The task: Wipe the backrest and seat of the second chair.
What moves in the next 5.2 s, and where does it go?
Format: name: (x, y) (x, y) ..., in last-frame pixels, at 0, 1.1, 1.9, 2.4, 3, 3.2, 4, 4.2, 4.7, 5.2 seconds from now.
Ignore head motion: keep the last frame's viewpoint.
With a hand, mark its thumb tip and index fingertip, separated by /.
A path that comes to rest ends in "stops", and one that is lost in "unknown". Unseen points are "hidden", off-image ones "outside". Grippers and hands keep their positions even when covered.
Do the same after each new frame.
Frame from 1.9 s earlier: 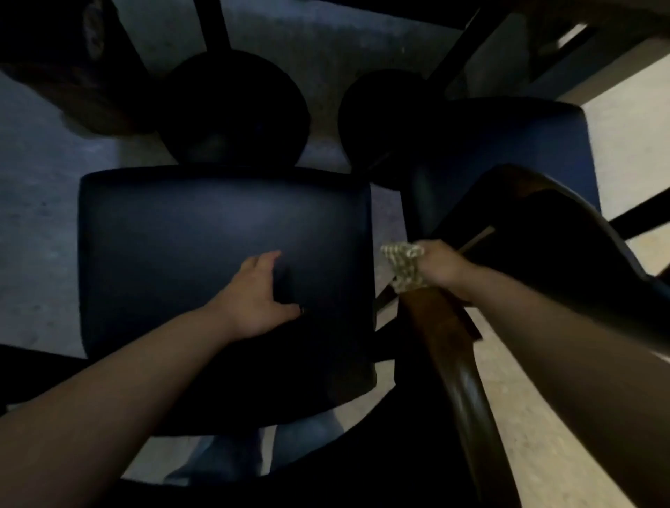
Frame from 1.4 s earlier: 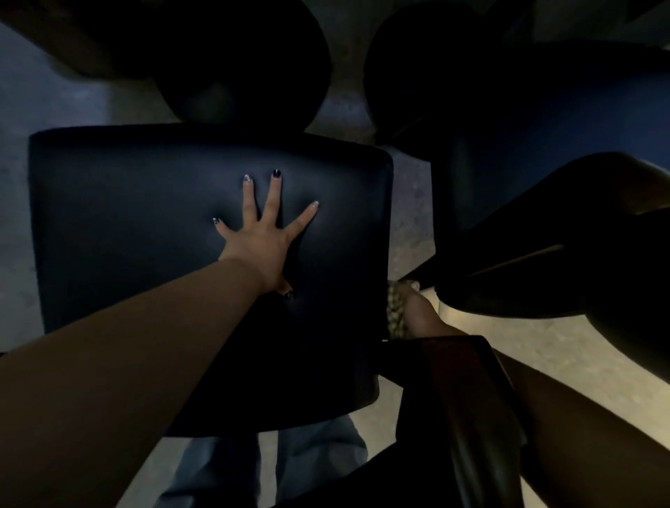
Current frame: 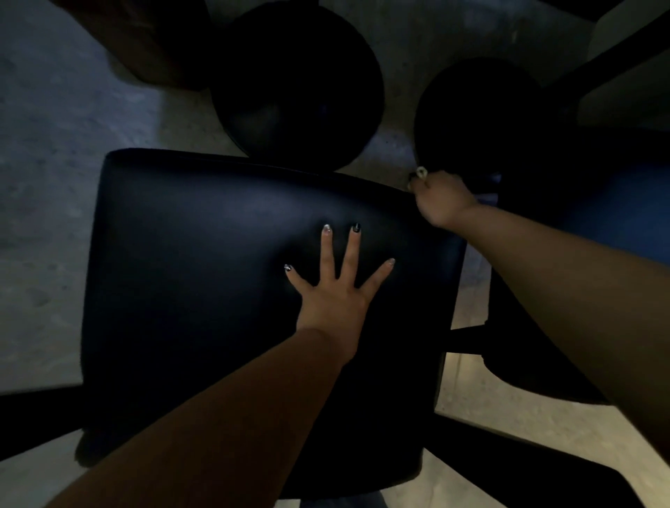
green and cream checkered cloth: (421, 173) (140, 125) (16, 130) (154, 186) (222, 173) (356, 204) (453, 231) (431, 254) (352, 237) (291, 225)
left hand: (350, 342)/(386, 254) outside/(4, 232) outside/(21, 207) (104, 245)/(88, 200) (150, 269)/(130, 154) (219, 297)/(208, 173) (248, 320)/(220, 168) (248, 320)/(221, 167) (244, 316)/(219, 169) (163, 293)/(145, 157)
right hand: (417, 175)/(418, 193) (89, 146)/(114, 143) (13, 118)/(44, 149) (126, 232)/(127, 184) (199, 208)/(191, 165) (332, 228)/(346, 188) (437, 238)/(468, 217) (394, 265)/(433, 234) (318, 272)/(338, 220) (259, 265)/(269, 212)

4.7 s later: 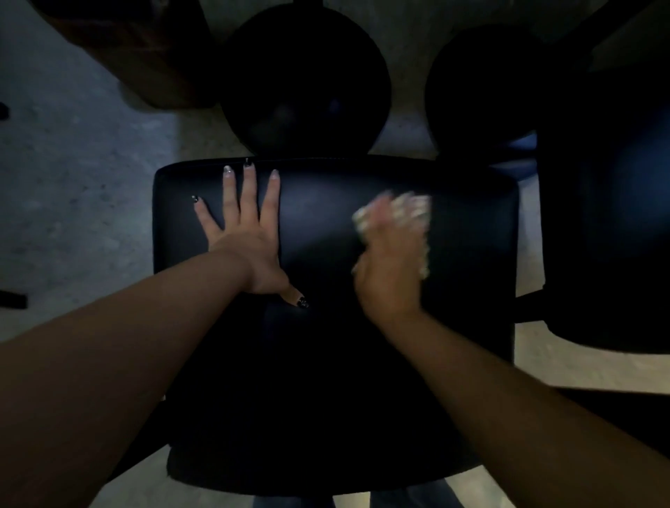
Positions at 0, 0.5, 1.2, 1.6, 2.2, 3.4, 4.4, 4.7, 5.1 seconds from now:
green and cream checkered cloth: (403, 215) (342, 212) (232, 235) (178, 242) (312, 359) hidden outside outside (434, 395)
left hand: (314, 308)/(269, 166) (230, 298)/(196, 166) (161, 198)/(182, 206) (149, 188)/(176, 208) (76, 264)/(114, 205) unknown
right hand: (374, 255)/(386, 201) (316, 257)/(317, 203) (243, 259)/(223, 242) (168, 276)/(144, 244) (337, 315)/(276, 316) unknown

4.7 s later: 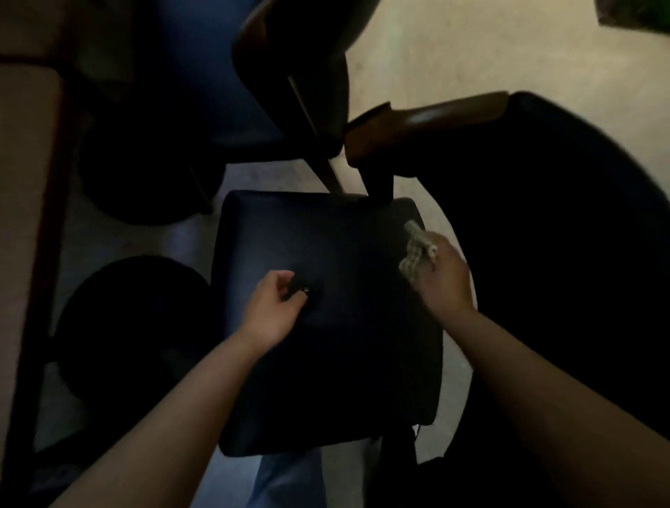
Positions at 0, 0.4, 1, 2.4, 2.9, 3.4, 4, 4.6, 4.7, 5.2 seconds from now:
green and cream checkered cloth: (417, 251) (370, 257) (412, 229) (352, 224) (302, 229) (300, 222) (399, 241) (371, 242) (325, 267) (308, 251)
left hand: (304, 290)/(294, 276) (268, 253)/(259, 226) (272, 260)/(257, 227) (272, 259)/(257, 227) (271, 260)/(257, 228) (270, 260)/(255, 228) (271, 258)/(256, 225) (271, 258)/(257, 226) (272, 258)/(257, 226) (264, 257)/(257, 227)
right hand: (421, 256)/(416, 236) (360, 263)/(383, 231) (398, 238)/(423, 228) (341, 235)/(356, 213) (288, 247)/(285, 226) (296, 239)/(285, 225) (402, 261)/(404, 237) (357, 248)/(367, 230) (312, 281)/(312, 258) (293, 266)/(286, 250)

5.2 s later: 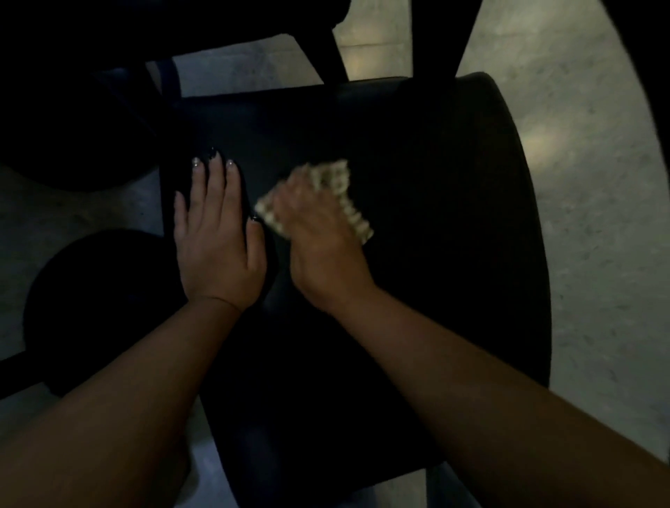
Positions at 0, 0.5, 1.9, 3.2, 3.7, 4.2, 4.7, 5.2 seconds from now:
green and cream checkered cloth: (322, 194) (515, 254) (471, 319) (340, 393) (314, 409) (261, 413) (316, 256) (333, 318)
left hand: (247, 216)/(223, 162) (316, 254)/(325, 192) (300, 405)/(221, 399) (333, 462)/(214, 440) (335, 465)/(214, 448) stops
right hand: (301, 225)/(284, 198) (482, 262)/(511, 228) (439, 341)/(453, 294) (340, 423)/(337, 393) (347, 420)/(302, 433) (294, 438)/(255, 428) (363, 297)/(310, 274) (372, 336)/(320, 331)

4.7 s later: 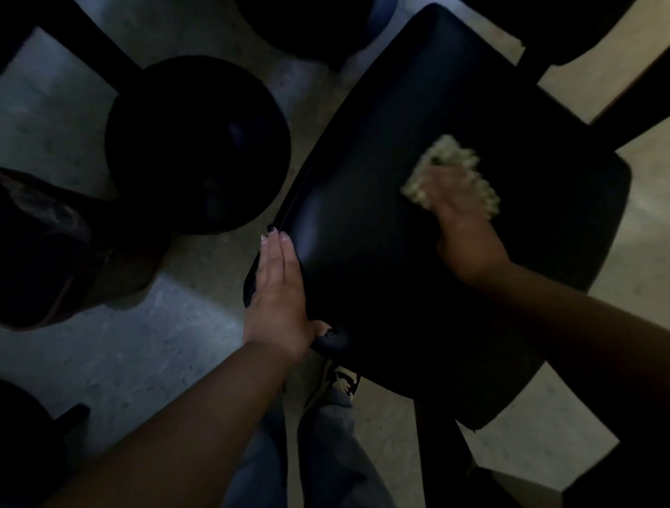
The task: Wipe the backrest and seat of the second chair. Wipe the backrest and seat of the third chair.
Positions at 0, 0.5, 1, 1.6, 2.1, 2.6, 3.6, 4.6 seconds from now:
green and cream checkered cloth: (450, 173) (426, 221) (395, 228) (127, 456) hidden hidden hidden outside
black padded chair with wooden arms: (445, 230) (445, 230) (445, 230) (445, 230) (445, 230) (445, 230) (445, 230) (458, 263)
left hand: (331, 324)/(279, 232) (332, 324)/(280, 232) (300, 295)/(265, 226) (69, 501)/(50, 442) unknown
right hand: (450, 229)/(431, 183) (440, 255)/(408, 223) (371, 262)/(386, 210) (135, 445)/(111, 429) unknown

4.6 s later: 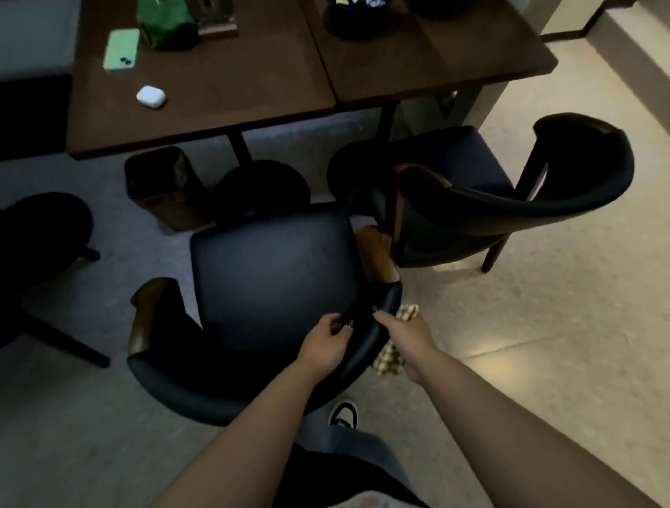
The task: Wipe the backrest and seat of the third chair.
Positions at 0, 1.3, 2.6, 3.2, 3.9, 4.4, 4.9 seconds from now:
green and cream checkered cloth: (392, 351) (353, 249) (277, 193) hidden outside outside outside
black padded chair with wooden arms: (277, 299) (266, 257) (266, 246) stops
left hand: (350, 323)/(339, 313) (324, 237)/(322, 231) (247, 263)/(253, 182) unknown
right hand: (373, 311)/(385, 315) (343, 221)/(351, 217) (274, 116)/(225, 172) unknown

